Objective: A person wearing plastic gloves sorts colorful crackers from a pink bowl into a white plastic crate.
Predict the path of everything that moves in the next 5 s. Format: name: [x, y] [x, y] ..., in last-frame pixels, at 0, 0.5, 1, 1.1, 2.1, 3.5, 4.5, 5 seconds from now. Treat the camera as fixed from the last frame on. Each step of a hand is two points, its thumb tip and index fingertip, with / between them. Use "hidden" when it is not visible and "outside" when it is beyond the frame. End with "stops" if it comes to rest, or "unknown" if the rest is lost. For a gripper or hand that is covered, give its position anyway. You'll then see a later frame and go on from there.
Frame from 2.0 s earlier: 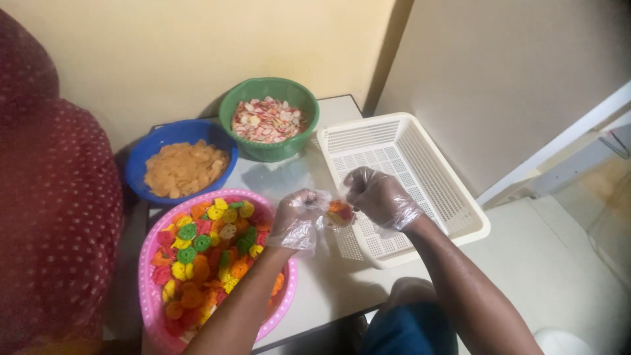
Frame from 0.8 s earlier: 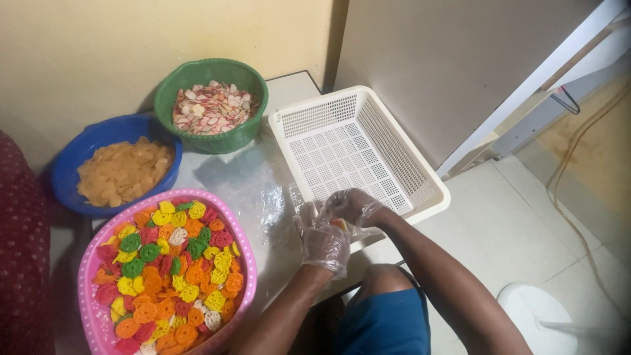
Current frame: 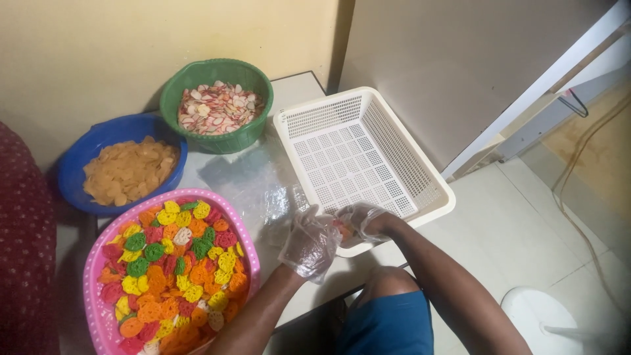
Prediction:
small clear bag filled with crackers: [344, 230] [341, 229] [339, 234] [337, 234] [319, 234] stops
clear plastic bag: hidden hidden hidden hidden [266, 204] [249, 208] [170, 218] [174, 213]
left hand: [310, 208]/[309, 224] [328, 231]/[331, 227] [321, 232]/[327, 220] [322, 233]/[326, 218] [251, 215]/[246, 206] [232, 209]/[231, 210] [163, 221]/[157, 223] [163, 224]/[158, 216]
right hand: [339, 218]/[330, 221] [342, 217]/[336, 217] [336, 220]/[334, 221] [338, 218]/[334, 219] [283, 204]/[283, 194] [275, 196]/[272, 199] [170, 213]/[179, 172] [201, 194]/[195, 204]

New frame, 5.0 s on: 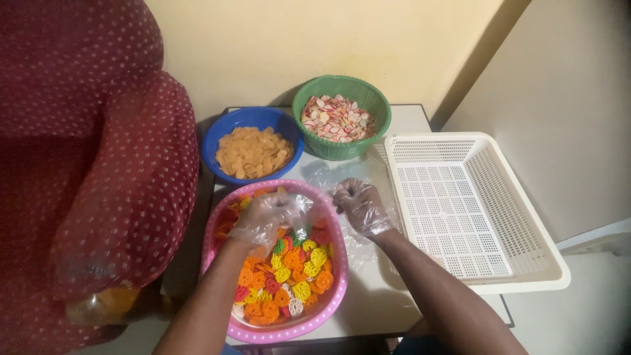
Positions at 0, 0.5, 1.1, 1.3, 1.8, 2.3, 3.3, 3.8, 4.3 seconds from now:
clear plastic bag: [309, 203] [307, 195] [314, 200] [300, 201] [296, 198] [301, 199] [298, 205] [285, 197] [261, 189]
left hand: [296, 209]/[292, 202] [287, 193]/[284, 182] [312, 200]/[318, 194] [286, 184]/[285, 185] [285, 187]/[279, 189] [299, 194]/[297, 187] [268, 192]/[282, 186] [260, 184]/[263, 185] [235, 179]/[239, 178]
right hand: [337, 194]/[330, 201] [340, 194]/[331, 199] [334, 195]/[328, 197] [320, 208]/[315, 209] [331, 203]/[325, 194] [322, 209]/[331, 224] [315, 194]/[309, 191] [330, 189]/[321, 191] [292, 251]/[285, 237]

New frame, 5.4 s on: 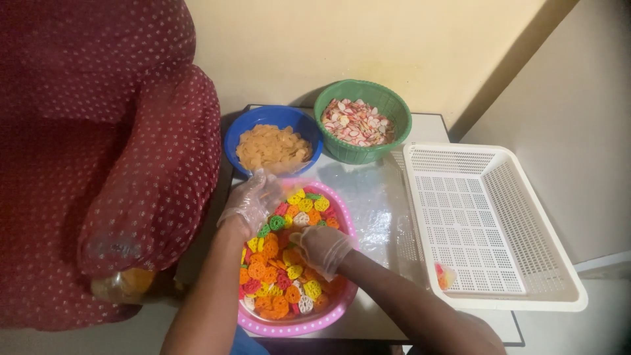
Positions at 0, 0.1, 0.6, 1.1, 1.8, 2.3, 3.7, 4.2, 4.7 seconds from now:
clear plastic bag: [285, 183] [286, 183] [298, 187] [304, 194] [307, 199] [311, 198] [293, 198] [285, 193] [287, 194]
green lattice cracker: hidden hidden [336, 184] [328, 191] [325, 201] [331, 195] [279, 202] stops
left hand: [266, 169]/[270, 173] [266, 170]/[270, 173] [270, 173]/[273, 176] [282, 182]/[284, 184] [292, 189]/[293, 182] [296, 187]/[302, 183] [279, 184]/[277, 186] [276, 179]/[278, 184] [277, 178]/[278, 184]
right hand: [297, 250]/[301, 247] [303, 246]/[294, 237] [334, 191]/[329, 182] [328, 189]/[324, 184] [335, 195]/[330, 191] [340, 193]/[337, 187] [319, 217]/[318, 215] [297, 268]/[289, 250] [300, 263]/[300, 259]

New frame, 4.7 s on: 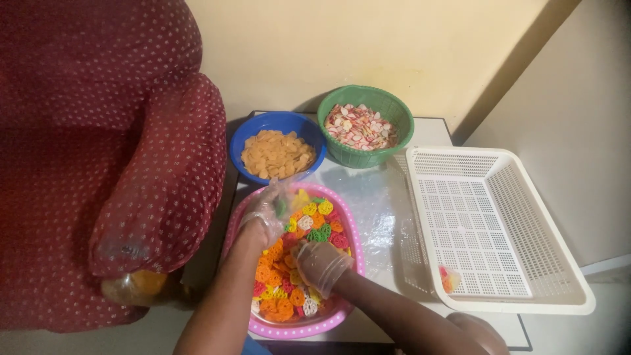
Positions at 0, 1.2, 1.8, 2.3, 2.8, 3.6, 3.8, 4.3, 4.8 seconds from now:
clear plastic bag: [291, 196] [299, 203] [310, 212] [310, 210] [309, 210] [309, 210] [309, 209] [307, 208] [302, 204]
green lattice cracker: [280, 205] [286, 209] [298, 218] [298, 216] [300, 215] [298, 214] [298, 213] [296, 213] [290, 208]
orange lattice cracker: hidden [343, 180] [320, 210] [308, 201] [310, 201] [309, 200] [308, 199] [308, 198] [300, 194]
left hand: [281, 181]/[282, 187] [288, 184]/[290, 191] [304, 189]/[300, 193] [301, 188]/[298, 197] [300, 188]/[299, 195] [302, 186]/[295, 194] [301, 186]/[296, 194] [299, 186]/[298, 194] [290, 186]/[290, 192]
right hand: [304, 265]/[305, 261] [347, 173]/[343, 173] [322, 209]/[324, 207] [319, 217]/[319, 220] [320, 212]/[319, 220] [321, 207]/[314, 206] [322, 209]/[313, 208] [328, 198]/[321, 194] [357, 184]/[348, 184]

